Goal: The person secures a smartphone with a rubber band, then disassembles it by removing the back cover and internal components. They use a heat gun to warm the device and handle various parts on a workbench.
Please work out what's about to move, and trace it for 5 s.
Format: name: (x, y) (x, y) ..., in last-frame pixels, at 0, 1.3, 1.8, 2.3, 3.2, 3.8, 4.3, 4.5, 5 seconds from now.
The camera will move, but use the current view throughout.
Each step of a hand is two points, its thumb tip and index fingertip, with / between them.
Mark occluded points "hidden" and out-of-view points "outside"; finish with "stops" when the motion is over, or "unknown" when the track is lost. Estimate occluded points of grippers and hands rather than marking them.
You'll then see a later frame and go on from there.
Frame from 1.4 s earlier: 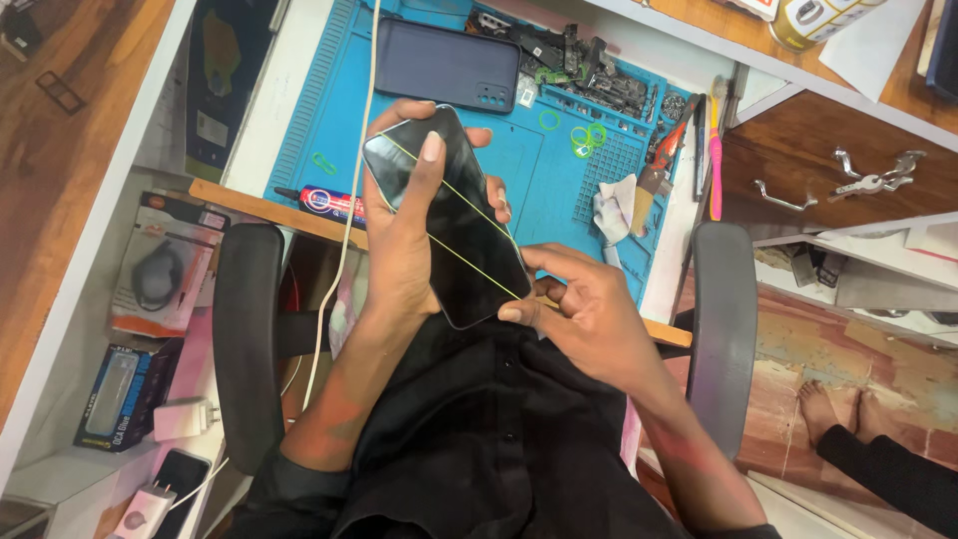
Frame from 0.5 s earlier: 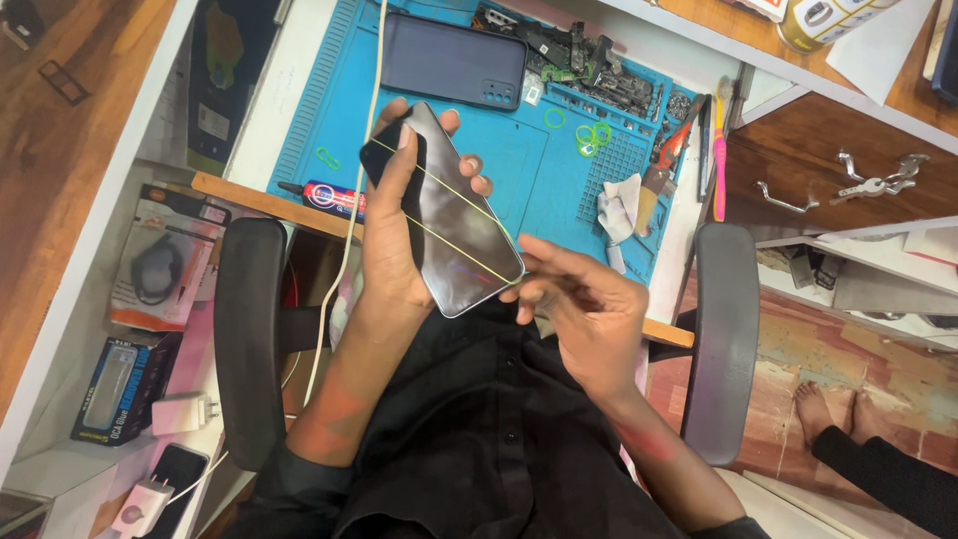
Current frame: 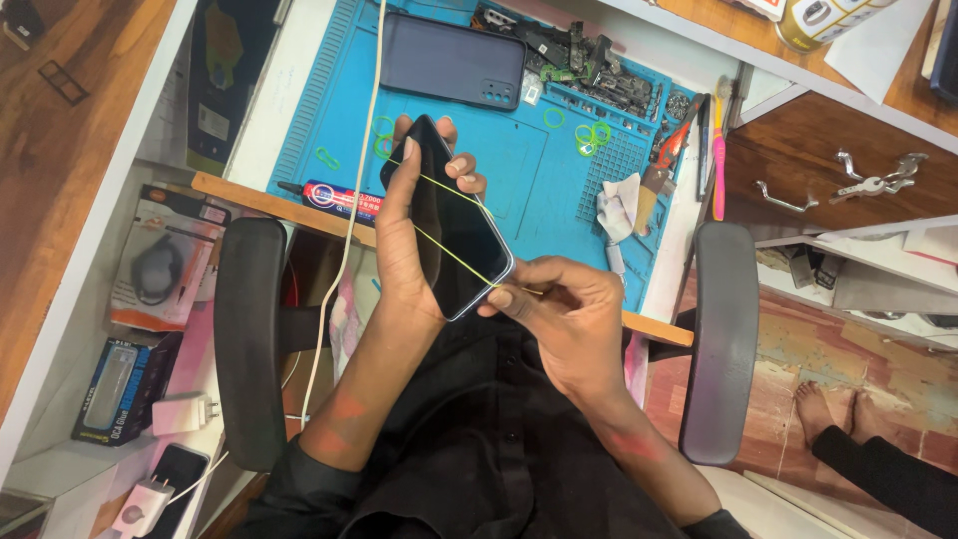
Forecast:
black-screen smartphone with lilac back: (449, 219) (424, 201) (433, 207) (449, 227) (467, 237) (487, 208) (459, 176) (442, 170) (476, 192)
green rubber band: hidden hidden hidden hidden hidden (520, 148) (522, 182) (535, 191) (652, 199)
left hand: (404, 146)/(408, 113) (288, 137)/(378, 70) (320, 142)/(393, 79) (280, 266)/(362, 144) (451, 164)/(493, 139) (527, 171)/(496, 92) (502, 176)/(493, 176) (486, 184)/(472, 118) (510, 223)/(500, 133)
right hand: (499, 295)/(503, 272) (514, 295)/(518, 238) (517, 303)/(521, 240) (524, 270)/(505, 245) (585, 127)/(578, 124) (544, 154)/(541, 146) (552, 190)/(527, 204) (599, 162)/(587, 216) (623, 242)/(603, 126)

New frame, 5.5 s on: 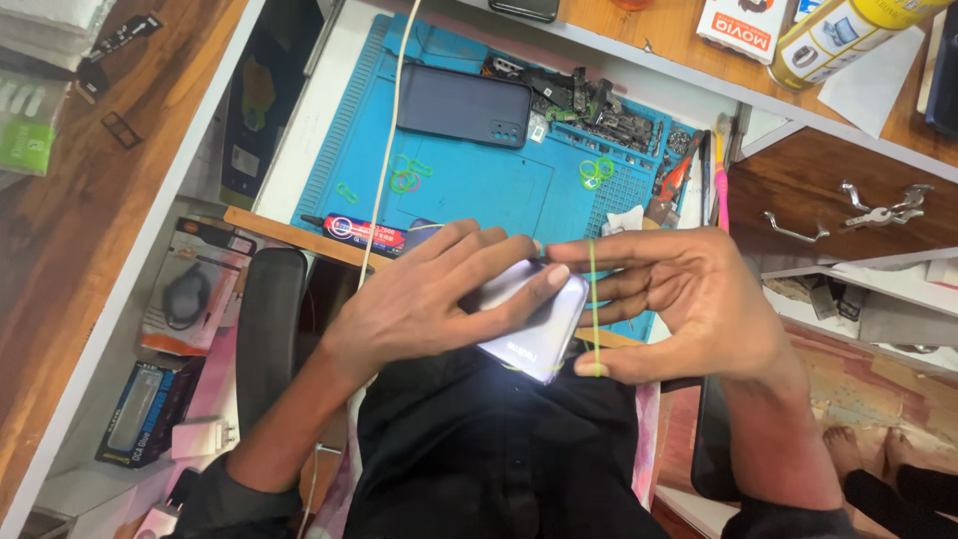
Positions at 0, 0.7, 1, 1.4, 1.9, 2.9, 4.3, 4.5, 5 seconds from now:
black-screen smartphone with lilac back: (506, 304) (493, 325) (477, 334) (482, 323) (479, 322) (412, 264) (505, 330) (497, 323) (480, 271)
green rubber band: (594, 307) (578, 392) (615, 332) (572, 347) (576, 334) (496, 388) (568, 335) (549, 338) (503, 294)
left hand: (498, 290)/(561, 272) (496, 305)/(498, 255) (480, 324)/(498, 308) (495, 309)/(549, 325) (490, 298)/(553, 326) (450, 268)/(420, 194) (501, 337)/(556, 304) (484, 362)/(536, 271) (482, 317)/(484, 214)
right hand: (601, 360)/(566, 255) (590, 412)/(557, 373) (602, 386)/(581, 273) (576, 405)/(538, 285) (582, 403)/(530, 274) (510, 404)/(488, 379) (550, 365)/(563, 334) (544, 366)/(549, 346) (510, 380)/(505, 376)

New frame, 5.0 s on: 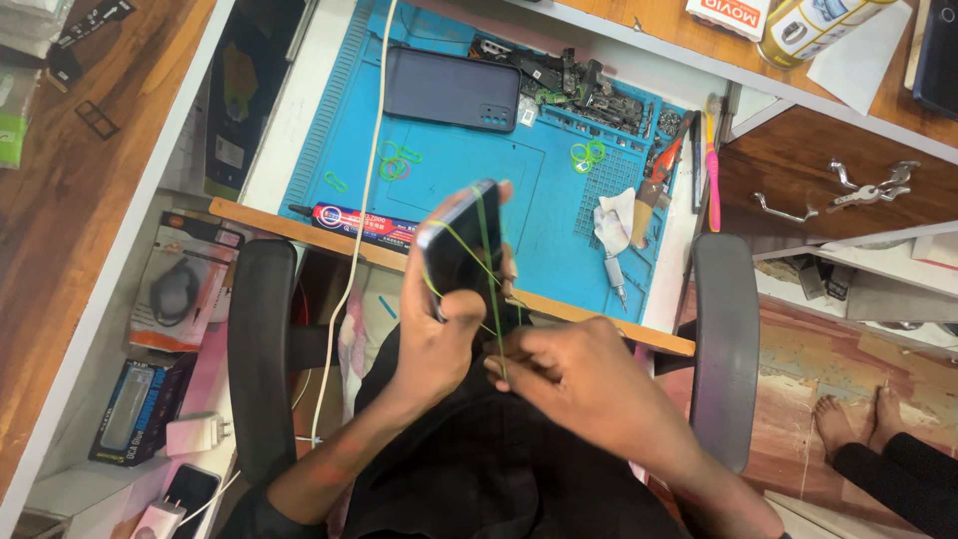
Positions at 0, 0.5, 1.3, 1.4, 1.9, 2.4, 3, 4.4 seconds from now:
black-screen smartphone with lilac back: (464, 258) (450, 244) (389, 219) (384, 214) (349, 216) (330, 219) (403, 270) (460, 323)
green rubber band: (491, 281) (456, 264) (388, 220) (383, 217) hidden hidden (502, 259) (603, 326)
left hand: (465, 303)/(467, 200) (420, 261)/(437, 155) (332, 209)/(379, 161) (320, 195)/(369, 152) (311, 184)/(329, 142) (300, 184)/(335, 152) (425, 246)/(449, 201) (477, 348)/(512, 257)
right hand: (501, 367)/(496, 364) (494, 354)/(495, 360) (471, 326)/(485, 319) (473, 323)/(488, 322) (507, 271)/(512, 252) (421, 332)/(421, 318) (504, 275)/(504, 264) (592, 376)/(568, 270)

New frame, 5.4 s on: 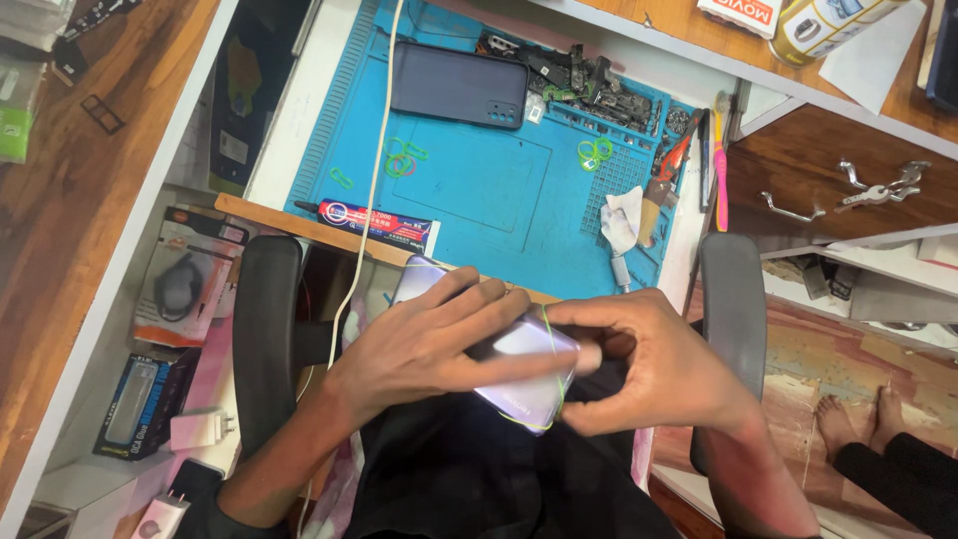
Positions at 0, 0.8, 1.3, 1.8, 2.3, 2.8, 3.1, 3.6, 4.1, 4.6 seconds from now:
black-screen smartphone with lilac back: (501, 352) (432, 282) (407, 251) (401, 246) (393, 244) (437, 252) (448, 261) (504, 244) (550, 186) (539, 209)
green rubber band: (555, 356) (443, 293) (416, 261) (406, 250) (393, 249) (441, 255) (454, 264) (511, 244) (554, 186) (541, 209)
left hand: (500, 337)/(570, 349) (446, 291)/(455, 267) (441, 270)/(434, 234) (349, 236)/(355, 162) (341, 223)/(352, 152) (334, 177)/(427, 147) (365, 189)/(436, 164) (444, 169)/(492, 148) (478, 141)/(526, 113) (458, 109)/(467, 99)
right hand: (571, 408)/(544, 318) (483, 382)/(486, 378) (478, 340)/(480, 314) (473, 332)/(478, 303) (491, 317)/(499, 262) (498, 333)/(486, 297) (494, 345)/(483, 306) (499, 329)/(521, 218) (536, 265)/(564, 147) (566, 259)/(555, 144)

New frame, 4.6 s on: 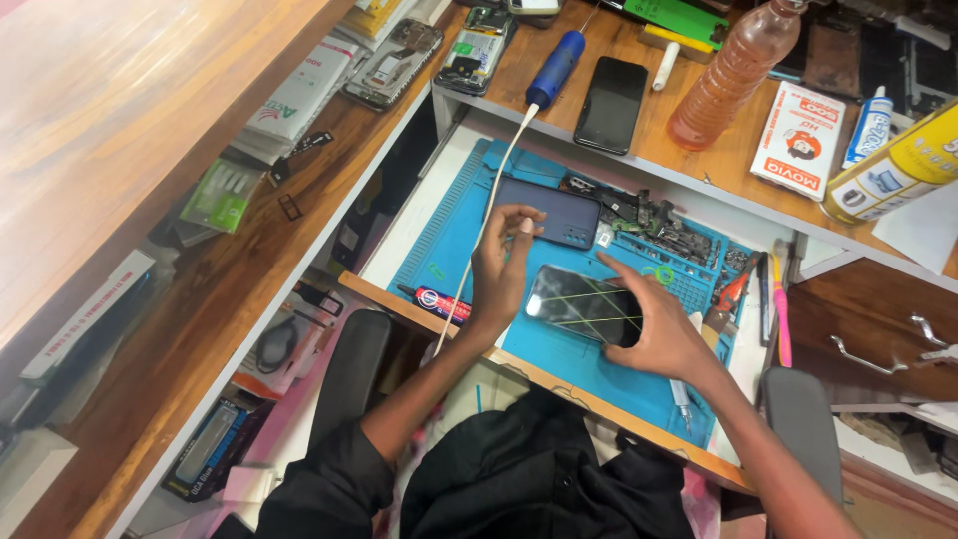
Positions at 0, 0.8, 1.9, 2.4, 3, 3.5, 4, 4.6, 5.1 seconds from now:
black-screen smartphone with lilac back: (585, 305) (571, 302) (664, 230) (670, 225) (671, 225) (671, 229) (669, 229) (659, 232) (638, 230)
green rubber band: (587, 305) (572, 302) (665, 230) (671, 225) (672, 225) (673, 229) (670, 229) (662, 232) (640, 230)
opened phone with exposed battery: (476, 51) (476, 51) (476, 51) (482, 68) (486, 80) (489, 71) (488, 69) (505, 109) (584, 249)
left hand: (529, 223)/(535, 217) (497, 212)/(502, 206) (454, 129)/(450, 115) unknown
right hand: (607, 351)/(601, 255) (577, 344)/(580, 260) (654, 268)/(692, 210) (654, 249)/(705, 210) (648, 258)/(703, 217) (648, 263)/(704, 221) (646, 267)/(699, 224) (640, 265)/(690, 225) (632, 266)/(670, 219)

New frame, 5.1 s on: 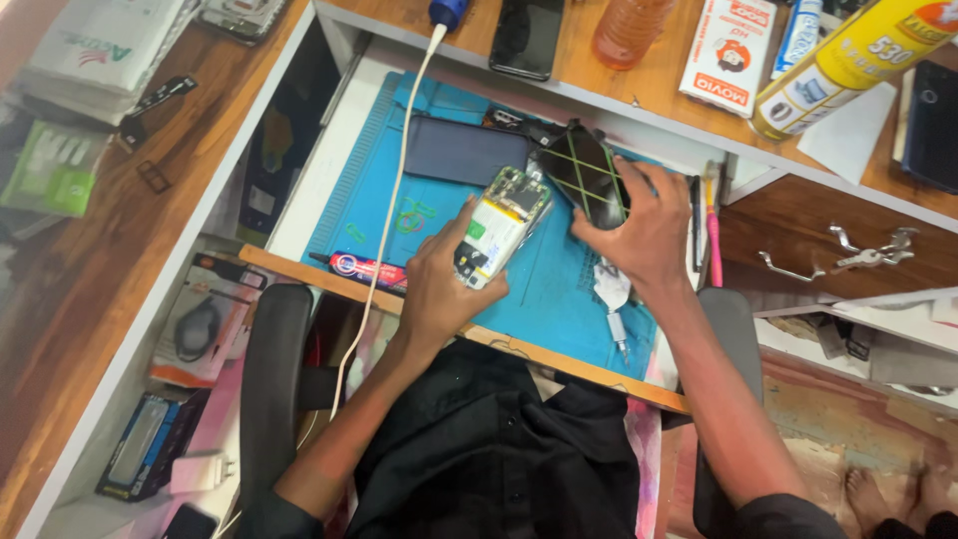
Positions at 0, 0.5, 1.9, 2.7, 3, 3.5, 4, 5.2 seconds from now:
black-screen smartphone with lilac back: (584, 177) (685, 124) (695, 75) stops
green rubber band: (585, 177) (688, 124) (695, 75) stops
opened phone with exposed battery: (500, 228) (498, 238) (509, 249) (511, 249) (505, 266) (496, 272) (488, 274) (486, 232)
dark blue phone cover: (465, 153) (465, 153) (465, 153) (501, 159) (504, 199) (509, 214) (508, 226) (573, 265)
left hand: (504, 278)/(470, 189) (499, 285)/(467, 199) (512, 297)/(488, 215) (513, 298)/(488, 221) (513, 298)/(490, 228) (511, 287)/(487, 244) (504, 272)/(487, 255) (510, 277)/(463, 211)
right hand: (580, 216)/(618, 161) (662, 157)/(719, 120) (533, 179)/(546, 168) (565, 187)/(574, 171) (583, 229)/(582, 229) (604, 220)/(612, 235) (601, 233)/(627, 241) (635, 229)/(643, 233)

